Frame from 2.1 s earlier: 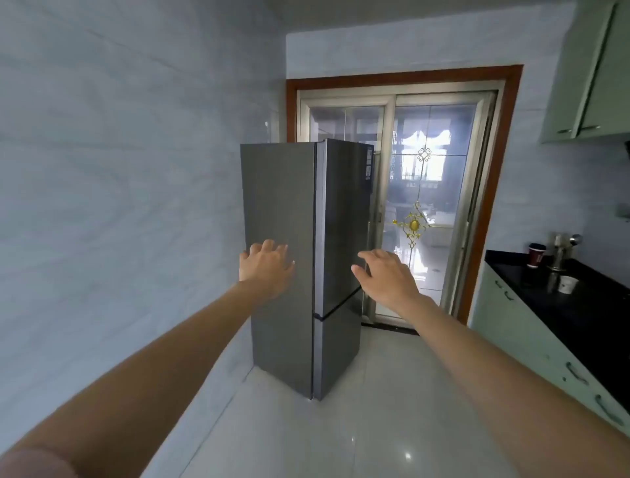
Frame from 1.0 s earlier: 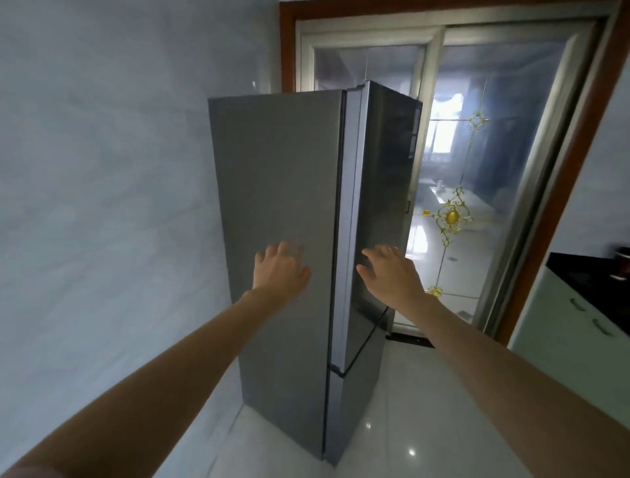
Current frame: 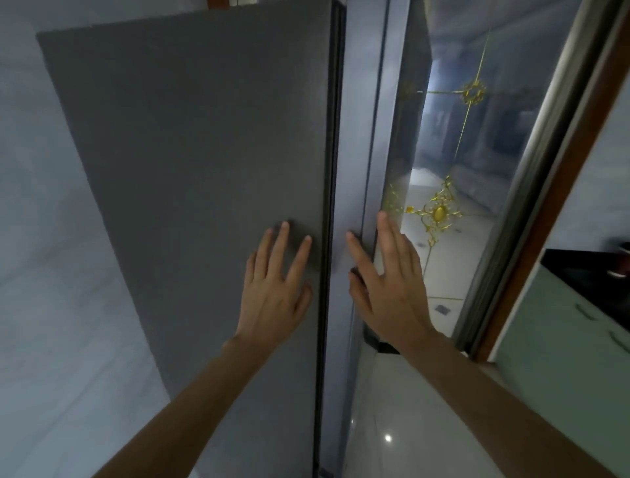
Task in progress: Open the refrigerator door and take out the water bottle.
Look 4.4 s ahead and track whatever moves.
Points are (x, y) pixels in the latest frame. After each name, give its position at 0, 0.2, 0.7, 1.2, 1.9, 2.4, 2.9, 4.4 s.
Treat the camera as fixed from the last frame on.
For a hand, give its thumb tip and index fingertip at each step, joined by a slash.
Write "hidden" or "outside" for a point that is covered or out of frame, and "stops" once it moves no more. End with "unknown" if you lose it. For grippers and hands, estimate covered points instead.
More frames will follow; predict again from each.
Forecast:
gray upper refrigerator door: (379, 217) (379, 217) (384, 242) (381, 241) (466, 252) (471, 247) (469, 242) (458, 220)
left hand: (304, 282)/(303, 236) (313, 274)/(306, 234) (319, 272)/(307, 235) (317, 271)/(305, 236) (317, 271)/(301, 235) (398, 316)/(396, 279) (507, 331)/(514, 293) (538, 332)/(529, 306)
right hand: (356, 265)/(356, 228) (355, 263)/(356, 230) (358, 265)/(358, 237) (367, 268)/(367, 239) (515, 300)/(582, 264) (542, 304)/(603, 261) (578, 294)/outside (619, 316)/(605, 307)

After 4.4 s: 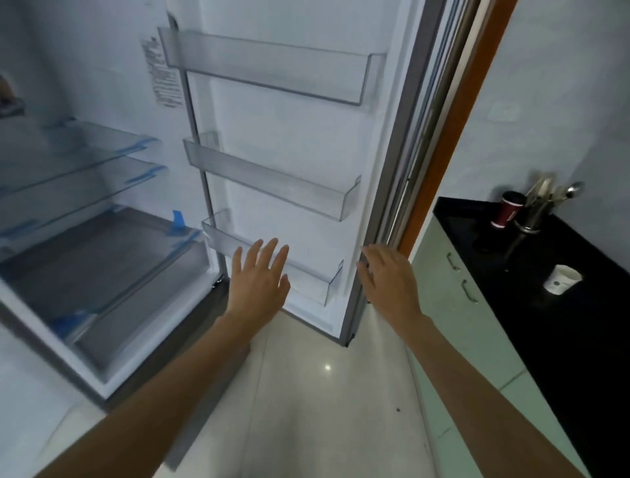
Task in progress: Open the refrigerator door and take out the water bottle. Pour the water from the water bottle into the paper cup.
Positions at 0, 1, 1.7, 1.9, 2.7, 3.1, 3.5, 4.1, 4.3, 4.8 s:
clear plastic water bottle: hidden (2, 104) (2, 104) (2, 104) (13, 97) (73, 128) (152, 232) (321, 399) outside outside
white bottle cap: hidden outside outside outside outside outside (104, 156) (330, 326) (461, 447) outside
left hand: (281, 277)/(280, 248) (81, 220)/(66, 196) (7, 116)/outside outside outside (34, 112)/(3, 89) (115, 217)/(111, 200) (296, 404)/(301, 354) outside/(398, 448) outside/(570, 472)
right hand: (360, 261)/(364, 252) (139, 184)/(145, 175) (34, 101)/(30, 80) (6, 92)/(8, 65) (19, 84)/(17, 54) (58, 103)/(59, 72) (135, 213)/(152, 191) (324, 399)/(348, 371) outside outside

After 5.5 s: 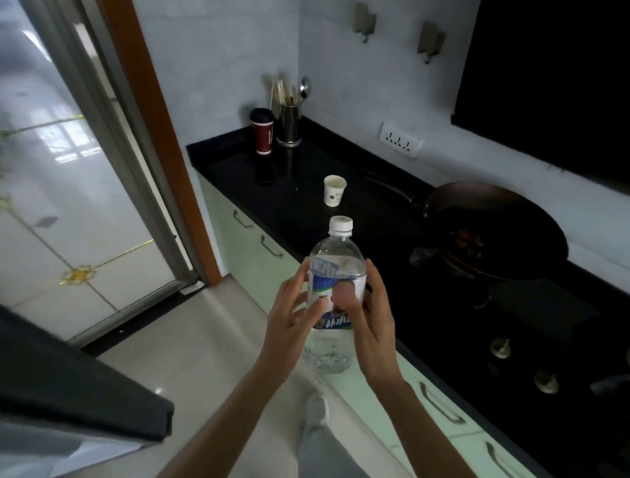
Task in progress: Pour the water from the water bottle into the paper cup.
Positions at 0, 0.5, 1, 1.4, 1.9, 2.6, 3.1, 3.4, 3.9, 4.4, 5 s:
clear plastic water bottle: (336, 302) (328, 196) (312, 165) (302, 170) (302, 172) stops
white bottle cap: (341, 226) (330, 129) (318, 114) (310, 136) (305, 144) (298, 127) stops
left hand: (326, 296)/(310, 260) (322, 188)/(308, 173) (308, 163)/(305, 149) (295, 172)/(302, 152) (292, 174)/(303, 155) (297, 169)/(309, 154) (298, 173)/(310, 157) stops
right hand: (347, 289)/(363, 258) (334, 180)/(341, 158) (316, 156)/(327, 138) (300, 171)/(322, 159) (296, 176)/(316, 163) (295, 143)/(309, 149) (304, 151)/(307, 147) (296, 149)/(311, 148) (298, 148)/(308, 147) (300, 148)/(307, 143) (292, 149)/(307, 138)

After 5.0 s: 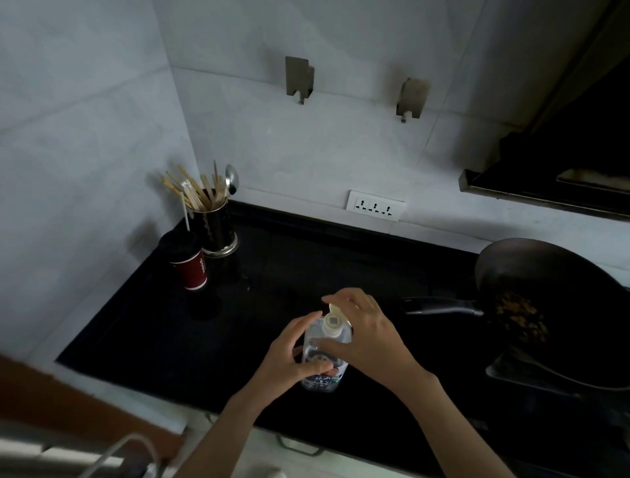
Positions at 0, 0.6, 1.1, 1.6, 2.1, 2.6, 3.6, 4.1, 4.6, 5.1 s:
clear plastic water bottle: (326, 355) (325, 354) (326, 354) (327, 353) (328, 353) (329, 353) (331, 352) (366, 355) (347, 337) (335, 334)
white bottle cap: (334, 322) (333, 321) (356, 324) (395, 390) (396, 404) (402, 415) (406, 409) hidden hidden hidden
left hand: (331, 362)/(323, 313) (331, 362)/(324, 312) (330, 363)/(323, 314) (332, 364)/(323, 314) (335, 366)/(323, 314) (334, 367)/(323, 314) (332, 369)/(311, 319) (364, 360)/(350, 312) (339, 334)/(343, 297) (332, 327)/(338, 297)
right hand: (316, 339)/(322, 300) (311, 330)/(327, 300) (351, 338)/(351, 316) (386, 398)/(394, 382) (387, 418)/(397, 400) (395, 432)/(405, 414) (332, 368)/(356, 321) (374, 366)/(398, 327) (356, 338)/(383, 314) (348, 322)/(376, 307)

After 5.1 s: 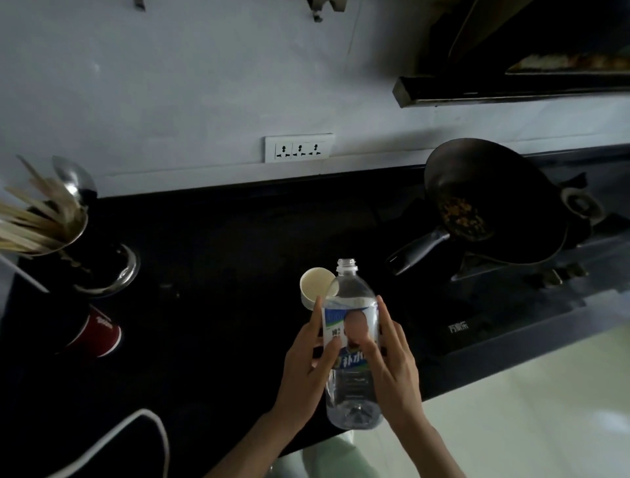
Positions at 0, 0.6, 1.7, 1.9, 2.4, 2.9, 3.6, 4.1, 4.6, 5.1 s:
clear plastic water bottle: (350, 347) (344, 360) (351, 359) (352, 358) (351, 362) (353, 364) stops
left hand: (340, 337)/(326, 294) (332, 341)/(312, 304) (337, 340)/(316, 304) (339, 340)/(318, 304) (335, 341)/(316, 307) (335, 347)/(319, 311) (335, 348)/(319, 313) (334, 349)/(319, 315) stops
right hand: (367, 334)/(380, 293) (349, 335)/(358, 300) (354, 329)/(364, 298) (356, 329)/(364, 298) (355, 332)/(361, 299) (356, 332)/(362, 300) (357, 335)/(364, 302) stops

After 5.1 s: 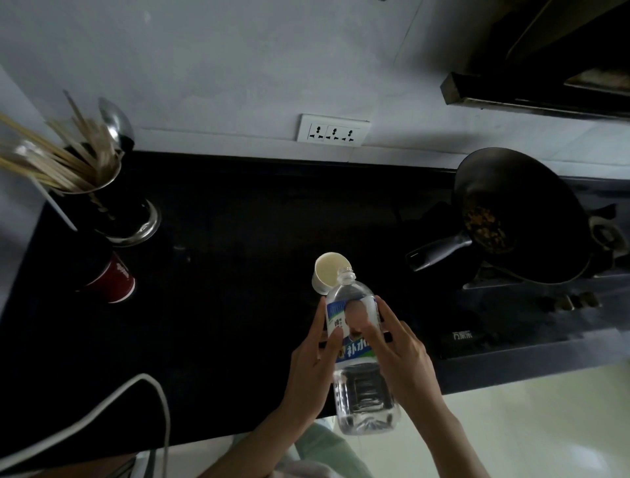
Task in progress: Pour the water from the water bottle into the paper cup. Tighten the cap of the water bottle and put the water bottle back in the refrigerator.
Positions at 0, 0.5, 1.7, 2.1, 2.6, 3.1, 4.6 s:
clear plastic water bottle: (358, 353) (357, 351) (359, 329) (365, 334) (359, 338) (368, 341) (368, 341)
white bottle cap: hidden hidden hidden hidden hidden (422, 365) (410, 328)
left hand: (342, 331)/(331, 297) (343, 329)/(331, 295) (347, 313)/(333, 272) (359, 344)/(342, 283) (355, 360)/(345, 298) (365, 360)/(355, 304) (372, 357)/(355, 301)
right hand: (366, 323)/(374, 293) (365, 320)/(374, 292) (373, 315)/(387, 276) (373, 345)/(397, 295) (362, 358)/(391, 304) (393, 363)/(410, 321) (395, 334)/(392, 309)

